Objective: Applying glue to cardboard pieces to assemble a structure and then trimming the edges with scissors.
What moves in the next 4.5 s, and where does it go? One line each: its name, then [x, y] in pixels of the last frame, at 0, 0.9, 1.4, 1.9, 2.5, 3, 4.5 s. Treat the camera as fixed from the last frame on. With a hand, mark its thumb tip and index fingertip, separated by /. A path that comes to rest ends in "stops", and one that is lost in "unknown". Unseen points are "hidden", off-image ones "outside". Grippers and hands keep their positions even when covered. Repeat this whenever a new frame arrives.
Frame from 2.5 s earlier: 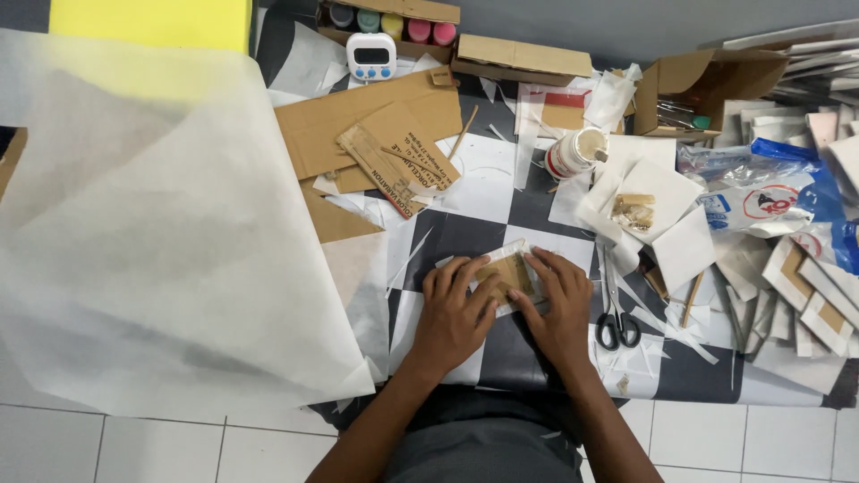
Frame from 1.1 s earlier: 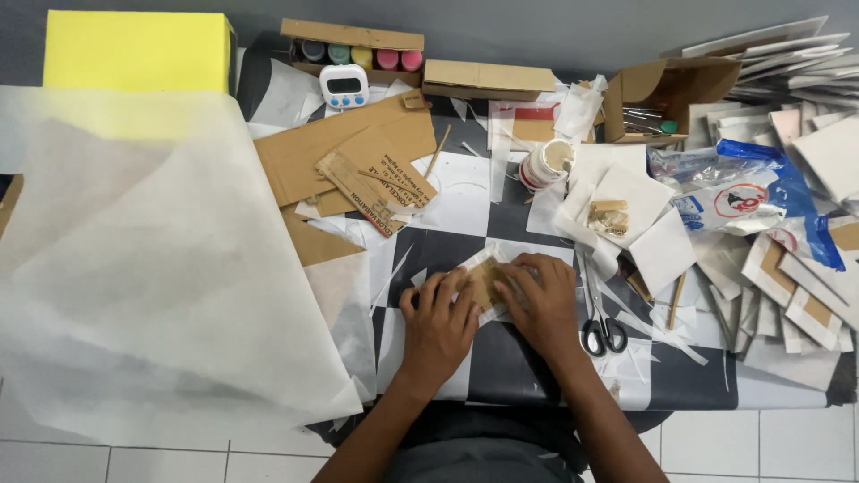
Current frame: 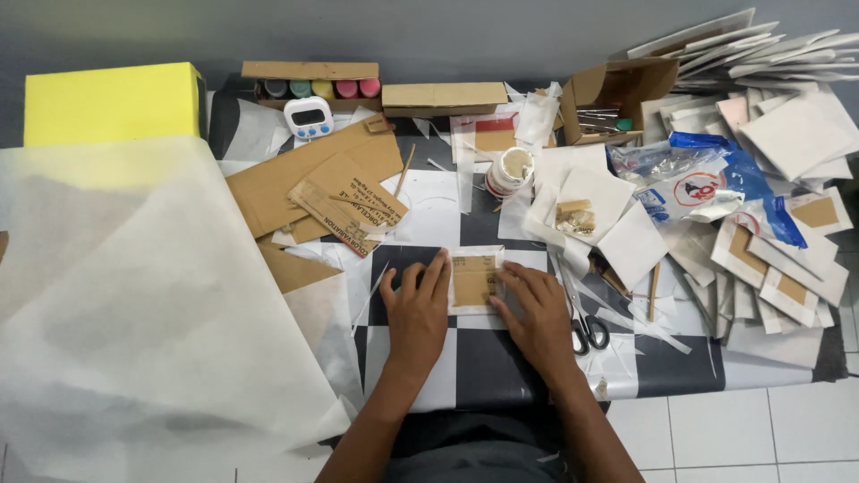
cardboard square wrapped in white paper: [475, 280] [476, 279] [473, 277] [472, 278] [469, 278] [477, 274] [487, 266]
left hand: [438, 289]/[450, 264] [437, 288]/[446, 264] [438, 286]/[446, 263] [443, 283]/[446, 271] [440, 285]/[446, 274] [448, 292]/[428, 256] [391, 266]/[395, 274]
right hand: [490, 297]/[494, 272] [488, 296]/[497, 273] [488, 293]/[498, 261] [485, 294]/[495, 264] [484, 297]/[493, 268] [506, 289]/[520, 257] [509, 268]/[514, 254]

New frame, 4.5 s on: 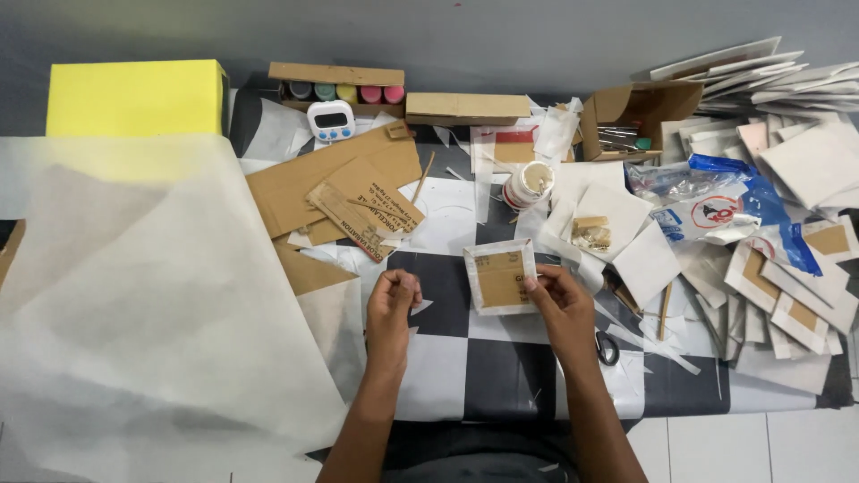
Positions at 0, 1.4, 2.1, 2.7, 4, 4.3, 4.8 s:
cardboard square wrapped in white paper: [502, 278] [490, 289] [503, 288] [473, 275] [459, 277] stops
printed brown cardboard piece: [365, 208] [370, 210] [395, 255] [452, 265] stops
left hand: [408, 274]/[412, 282] [368, 230]/[331, 178] [375, 229]/[347, 202] [478, 288]/[397, 229] [462, 276]/[462, 245] [463, 279]/[460, 248] [466, 278]/[467, 253]
right hand: [525, 281]/[529, 267] [519, 287]/[521, 272] [541, 288]/[527, 275] [504, 303]/[506, 284] [457, 326]/[478, 283] stops

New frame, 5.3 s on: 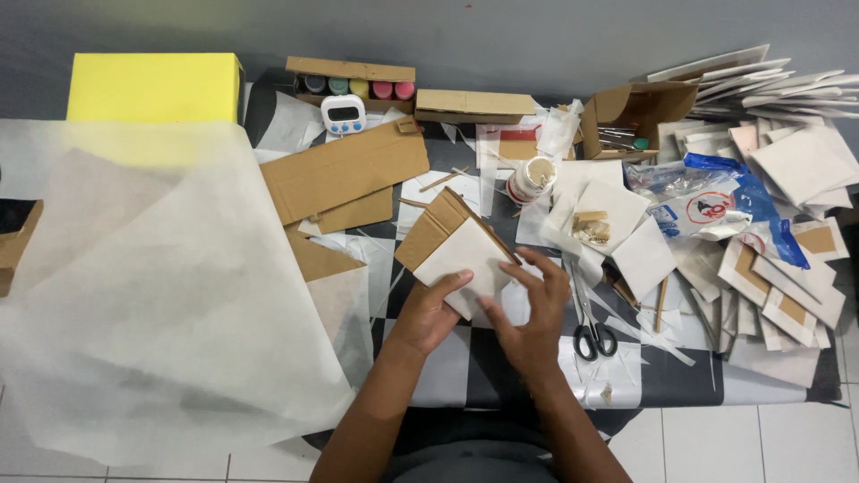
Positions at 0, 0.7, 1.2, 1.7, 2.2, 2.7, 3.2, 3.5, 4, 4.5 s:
cardboard square wrapped in white paper: [466, 267] [480, 265] [492, 270] [458, 256] [447, 247] stops
printed brown cardboard piece: [455, 251] [478, 247] [493, 252] [457, 237] [444, 229] stops
black-handled scissors: [589, 321] [589, 321] [589, 321] [583, 301] [592, 324] [577, 322] [517, 321] [514, 316] stops
left hand: [474, 265]/[474, 235] [477, 260]/[476, 252] [491, 258]/[487, 259] [462, 253]/[450, 231] [451, 245]/[432, 221] [449, 240]/[431, 220] [454, 244]/[438, 220] stops
right hand: [477, 297]/[500, 266] [507, 276]/[515, 266] [519, 281]/[526, 273] [573, 315]/[578, 310] [594, 351]/[609, 327] [584, 356]/[579, 322] [515, 360]/[506, 305] [507, 354]/[505, 296] [500, 351]/[502, 295] [496, 345]/[501, 295]

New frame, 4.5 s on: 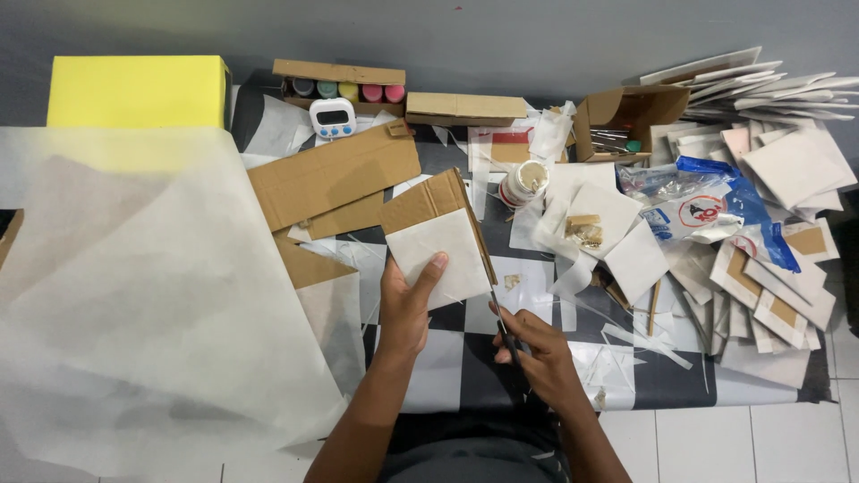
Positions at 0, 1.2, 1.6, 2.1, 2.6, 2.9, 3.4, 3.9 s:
cardboard square wrapped in white paper: [438, 259] [441, 269] [447, 275] [452, 281] [452, 282] stops
printed brown cardboard piece: [436, 239] [440, 247] [444, 255] [447, 259] [448, 262] stops
black-handled scissors: [503, 326] [504, 322] [502, 296] [504, 294] [505, 296] [506, 300] stops
left hand: [441, 258]/[426, 231] [446, 267]/[433, 240] [452, 273]/[438, 246] [456, 270]/[444, 266] [458, 273]/[445, 268] [456, 275]/[444, 270] stops
right hand: [491, 354]/[495, 303] [493, 350]/[500, 299] [496, 349]/[499, 299] [496, 346]/[514, 299] [496, 342]/[525, 307] [497, 338]/[530, 307] [497, 337]/[528, 307] [498, 334]/[529, 315]

